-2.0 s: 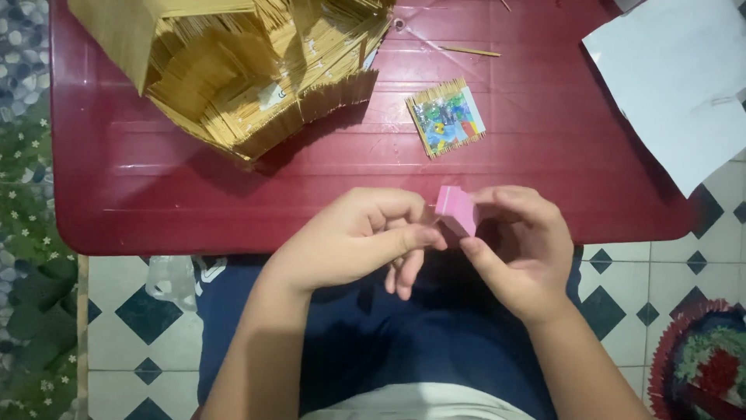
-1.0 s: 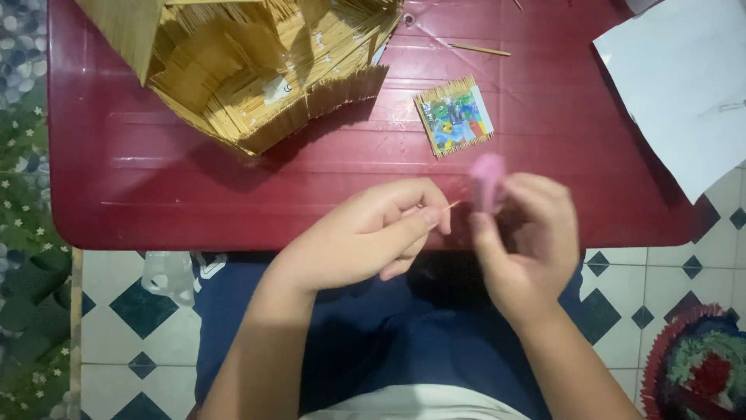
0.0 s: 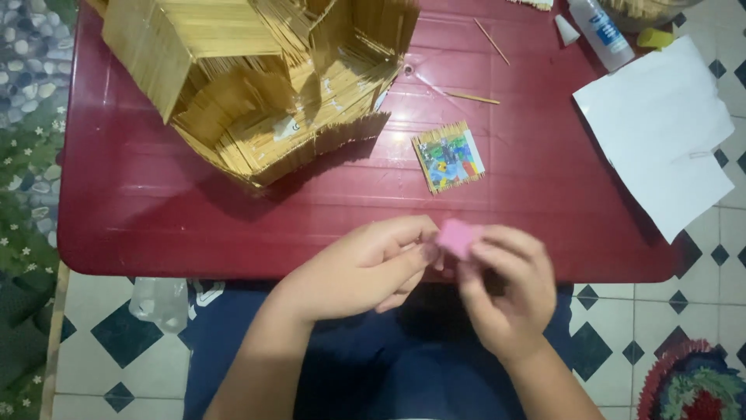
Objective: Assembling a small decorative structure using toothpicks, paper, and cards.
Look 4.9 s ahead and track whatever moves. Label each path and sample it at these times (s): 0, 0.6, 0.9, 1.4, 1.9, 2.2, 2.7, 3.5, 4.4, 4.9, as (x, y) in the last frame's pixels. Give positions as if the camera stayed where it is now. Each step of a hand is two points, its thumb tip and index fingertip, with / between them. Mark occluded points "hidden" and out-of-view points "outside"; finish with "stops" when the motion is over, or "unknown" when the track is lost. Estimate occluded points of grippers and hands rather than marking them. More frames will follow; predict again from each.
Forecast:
pink sanding block: (457, 239) (445, 241) (447, 234) (462, 240) (489, 219) (488, 219) (462, 231) (477, 216) (470, 225) (440, 249)
left hand: (438, 248)/(434, 268) (420, 255)/(441, 265) (428, 248)/(447, 258) (429, 251)/(428, 266) (431, 249)/(431, 265) (430, 248)/(433, 265) (433, 252)/(424, 264) (444, 250)/(436, 266) (441, 252)/(427, 267) (432, 252)/(438, 267)
right hand: (467, 259)/(479, 248) (457, 265)/(461, 249) (454, 260)/(463, 245) (465, 265)/(475, 252) (490, 245)/(499, 234) (487, 244)/(497, 231) (467, 258)/(477, 244) (472, 249)/(480, 235) (476, 251)/(483, 238) (456, 275)/(458, 253)

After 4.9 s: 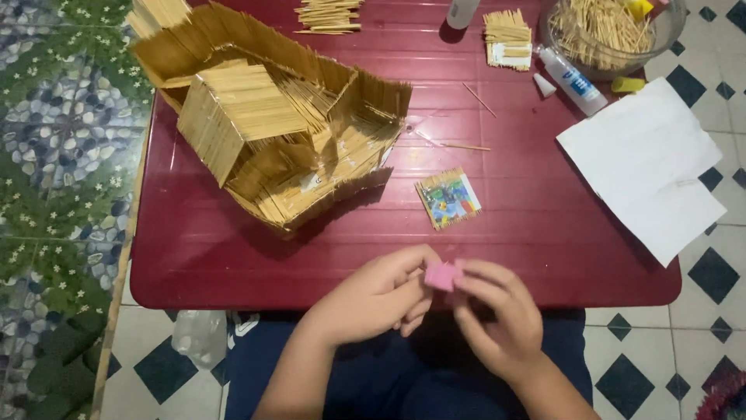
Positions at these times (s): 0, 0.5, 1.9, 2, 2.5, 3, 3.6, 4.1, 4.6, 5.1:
pink sanding block: (442, 276) (443, 268) (458, 261) (446, 260) (524, 221) (517, 225) (517, 225) (517, 225) (517, 225) hidden
wooden toothpick: hidden hidden hidden hidden (411, 284) (415, 285) (474, 223) (433, 201) (425, 199) (423, 197)
left hand: (433, 278)/(439, 292) (443, 275)/(451, 291) (440, 279)/(438, 296) (437, 277)/(444, 292) (420, 250)/(419, 267) (427, 265)/(418, 275) (422, 244)/(434, 270) (399, 238)/(407, 225) (397, 232)/(412, 199) (398, 235)/(416, 203)
right hand: (459, 299)/(458, 279) (459, 293)/(459, 274) (472, 287)/(475, 275) (460, 285)/(462, 270) (530, 247)/(537, 235) (412, 321)/(427, 241) (459, 262)/(481, 186) (442, 236)/(419, 175) (444, 234)/(414, 176) (435, 230)/(415, 171)

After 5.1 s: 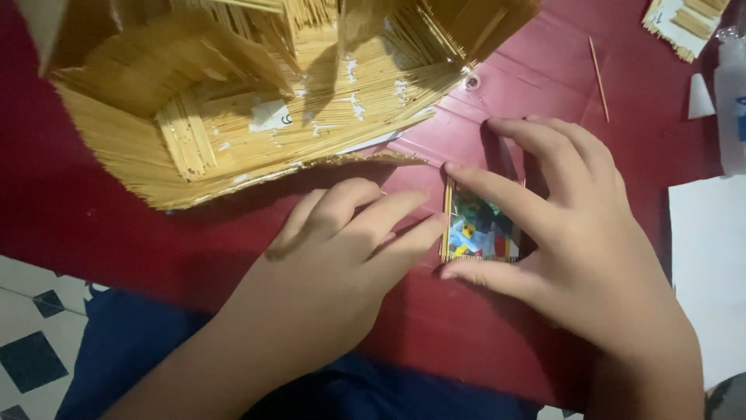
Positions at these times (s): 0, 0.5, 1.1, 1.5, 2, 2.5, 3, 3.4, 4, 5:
left hand: (387, 262)/(434, 225) (382, 255)/(433, 228) (382, 251)/(434, 224) (386, 248)/(436, 222) (388, 245)/(433, 222) (389, 247)/(434, 224) (387, 246)/(435, 222) (387, 247)/(434, 219) (380, 240)/(433, 208) (390, 268)/(411, 271)
right hand: (445, 271)/(455, 172) (446, 271)/(459, 172) (446, 271)/(463, 177) (445, 270)/(461, 189) (446, 264)/(458, 188) (447, 269)/(458, 188) (455, 255)/(457, 199) (455, 261)/(465, 203) (457, 261)/(465, 195) (634, 215)/(605, 206)

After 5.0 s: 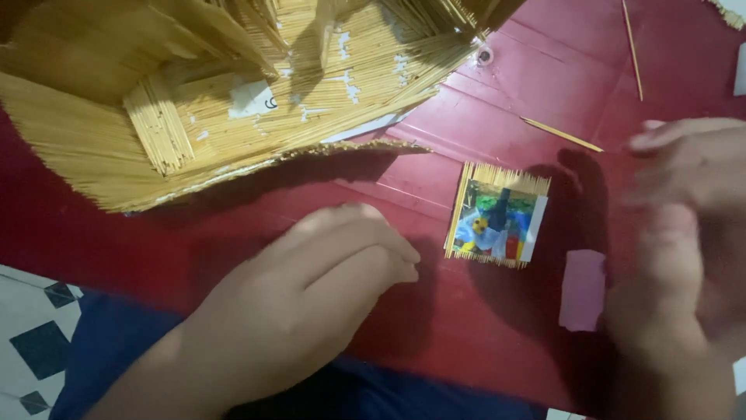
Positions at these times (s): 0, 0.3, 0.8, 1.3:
left hand: (386, 274)/(411, 276) (376, 268)/(406, 277) (410, 286)/(394, 293) (417, 300)/(406, 309)
right hand: (674, 212)/(636, 200) (687, 158)/(651, 164) outside (643, 162)/(633, 134)

